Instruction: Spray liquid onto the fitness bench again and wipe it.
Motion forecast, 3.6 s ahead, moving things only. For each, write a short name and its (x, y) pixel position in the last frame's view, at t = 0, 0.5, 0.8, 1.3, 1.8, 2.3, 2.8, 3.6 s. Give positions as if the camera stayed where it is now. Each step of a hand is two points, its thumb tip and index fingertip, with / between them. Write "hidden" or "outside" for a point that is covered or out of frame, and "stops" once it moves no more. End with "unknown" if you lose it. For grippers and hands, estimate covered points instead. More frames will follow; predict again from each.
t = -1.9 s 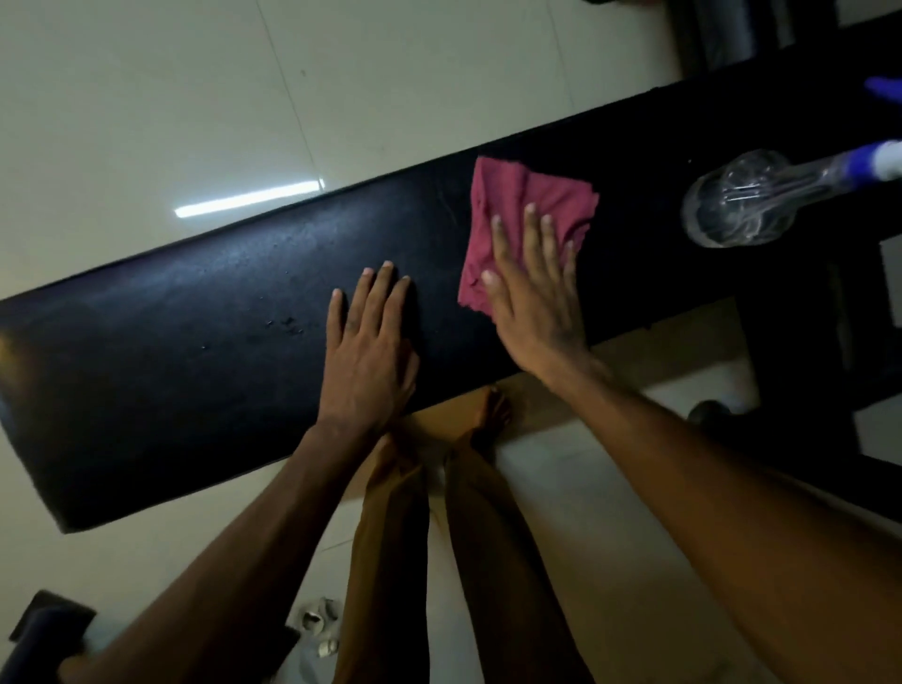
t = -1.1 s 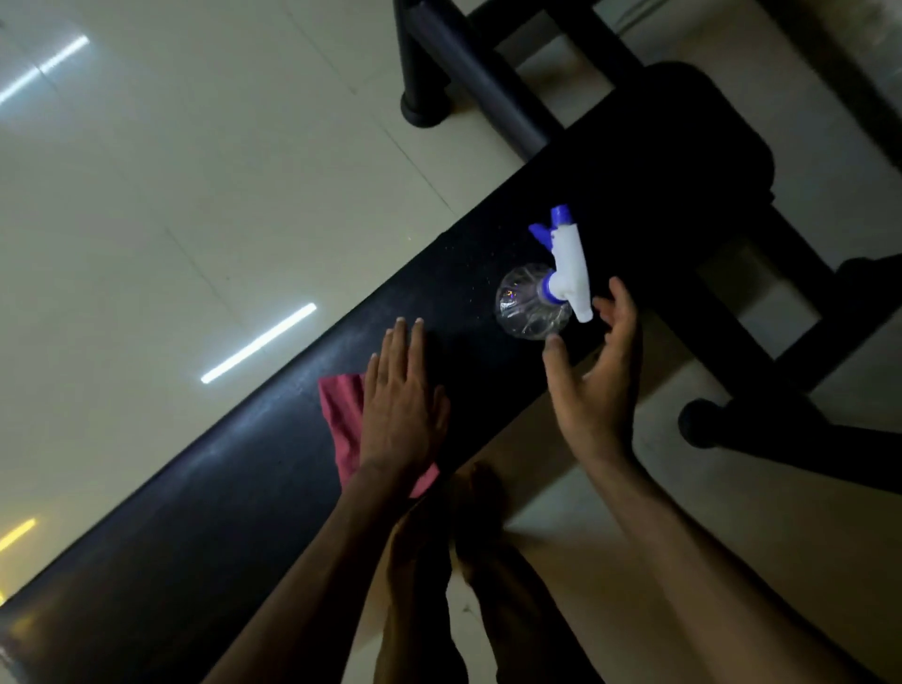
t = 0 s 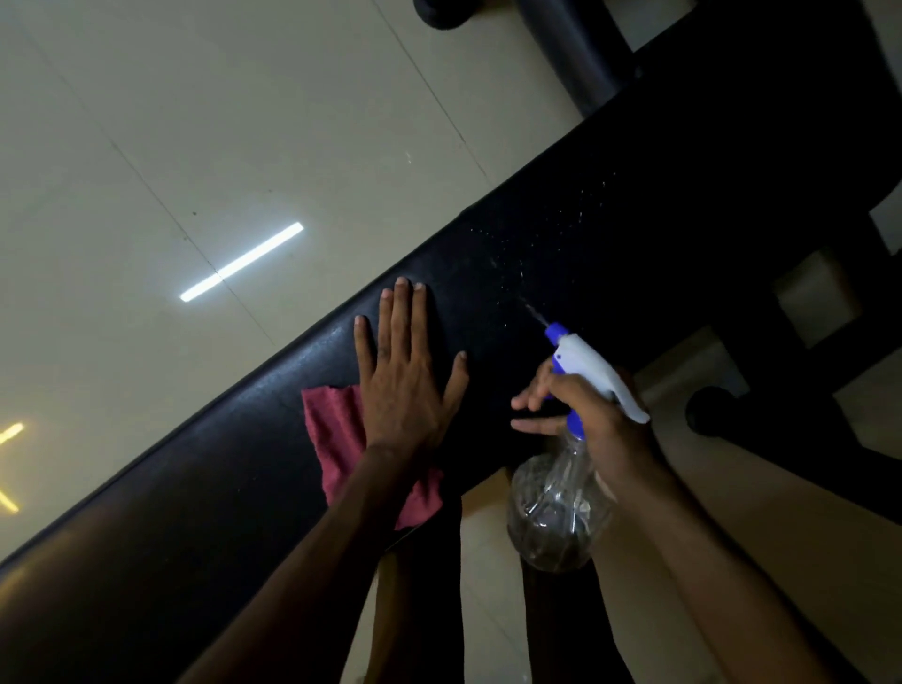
clear spray bottle with white and blue head: (568, 465) (686, 542) (711, 525) (707, 522) (731, 519) (763, 506) (805, 444) (791, 386)
left hand: (457, 351)/(410, 289) (478, 338)/(416, 291) (513, 346)/(451, 304) (511, 344)/(452, 302) (514, 341)/(460, 299) (567, 318)/(519, 267) (633, 309)/(593, 251) (659, 295)/(631, 232)
right hand: (545, 384)/(542, 407) (635, 469)/(627, 489) (677, 449)/(666, 471) (667, 440)/(679, 479) (739, 436)/(743, 480) (767, 408)/(768, 446) (836, 348)/(843, 378) (803, 289)/(818, 318)

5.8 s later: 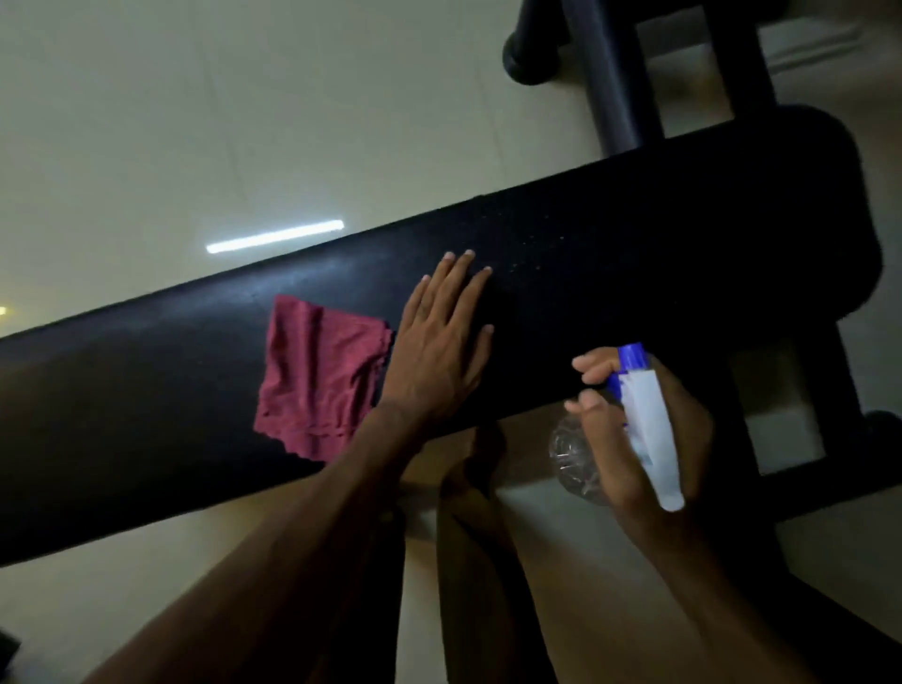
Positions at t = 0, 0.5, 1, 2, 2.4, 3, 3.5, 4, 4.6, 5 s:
pink cloth: (321, 377) (321, 377) (321, 377) (367, 345) (446, 319) (483, 222) (538, 252) (578, 336) (693, 297) (820, 248)
clear spray bottle with white and blue head: hidden hidden (205, 397) (116, 450) stops
left hand: (481, 328)/(474, 275) (132, 505)/(126, 467) (117, 534)/(109, 507) (323, 407)/(312, 371) (334, 333)/(318, 292) (334, 341)/(315, 291) (335, 340)/(314, 289) (330, 346)/(315, 292) (464, 291)/(457, 248) (499, 286)/(468, 236)

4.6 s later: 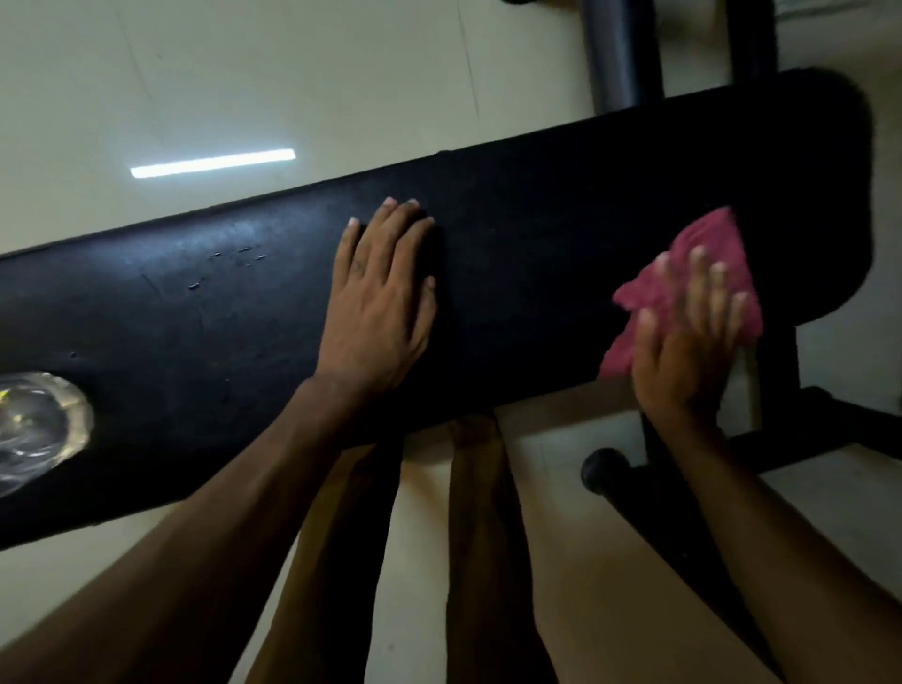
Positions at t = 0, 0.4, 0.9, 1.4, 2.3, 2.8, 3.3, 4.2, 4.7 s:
pink cloth: (686, 296) (818, 246) (836, 156) (651, 146) (596, 222) (520, 181) (583, 146) (415, 309) (514, 259)
left hand: (426, 275)/(419, 218) (468, 269)/(433, 204) (467, 273)/(436, 206) (478, 270)/(438, 205) (453, 276)/(434, 207) (415, 307)/(384, 242) (331, 353)/(293, 294) (249, 368)/(196, 318) (253, 365)/(197, 317)
right hand: (648, 305)/(676, 253) (832, 219)/(871, 199) (854, 99)/(867, 84) (556, 184)/(548, 138) (536, 280)/(519, 225) (442, 208)/(440, 159) (510, 116)/(522, 125) (377, 365)/(366, 308) (452, 256)/(482, 206)

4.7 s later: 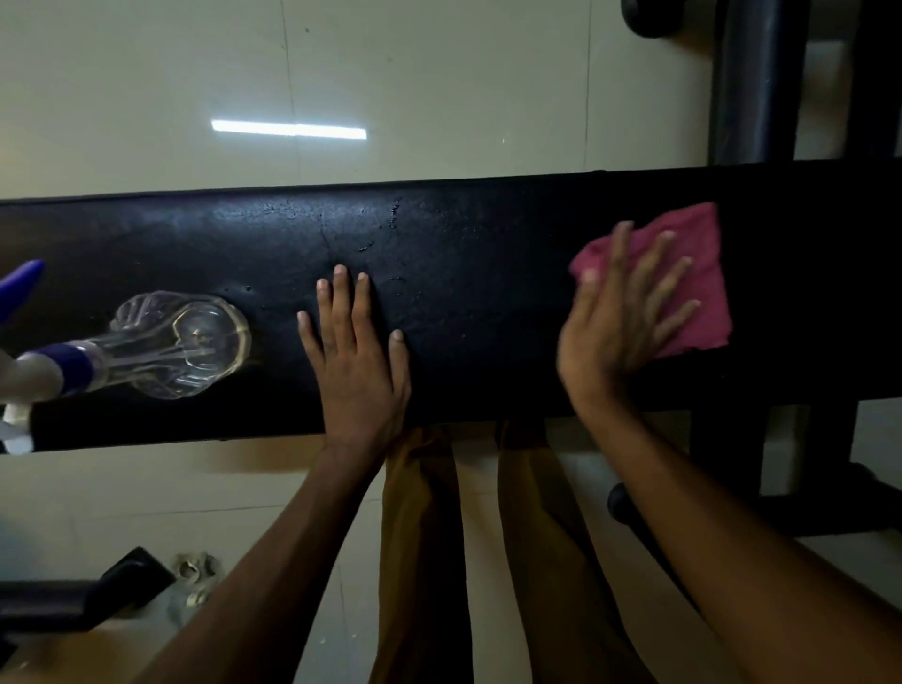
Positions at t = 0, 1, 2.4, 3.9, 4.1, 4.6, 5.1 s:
pink cloth: (655, 282) (386, 261) (358, 333) (325, 257) (326, 340) (316, 273) (316, 301)
left hand: (391, 329)/(354, 277) (326, 376)/(294, 328) (303, 429)/(284, 371) (178, 457)/(146, 401) (179, 457)/(148, 400) (152, 432)/(112, 379) (134, 366)/(89, 313)
right hand: (589, 267)/(623, 228) (363, 324)/(356, 249) (348, 389)/(323, 314) (281, 298)/(303, 225) (308, 394)/(300, 319) (299, 326)/(291, 248) (306, 348)/(288, 273)

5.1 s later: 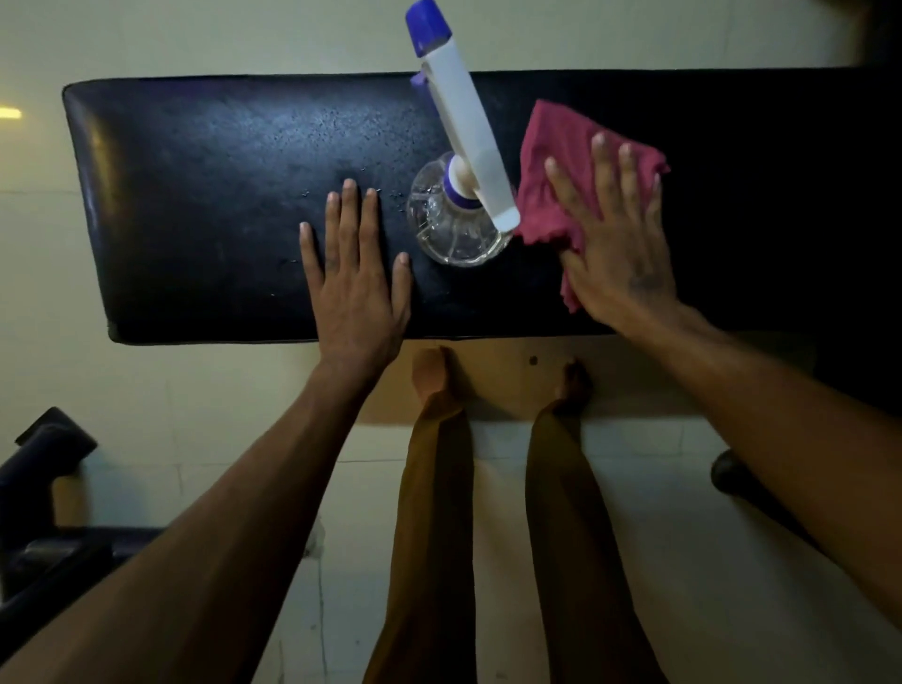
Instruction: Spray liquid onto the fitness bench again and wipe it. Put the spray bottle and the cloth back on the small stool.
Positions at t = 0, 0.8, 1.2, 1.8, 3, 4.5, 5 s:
pink cloth: (585, 190) (598, 187) (589, 196) (636, 204) hidden outside outside
clear spray bottle with white and blue head: (462, 193) (462, 193) (462, 193) (468, 208) hidden outside outside
left hand: (396, 251)/(361, 193) (395, 252)/(362, 192) (487, 260)/(418, 177) (482, 233)/(475, 179) unknown
right hand: (553, 246)/(561, 159) (544, 273)/(580, 157) (613, 167)/(656, 105) (666, 176)/(664, 100) unknown

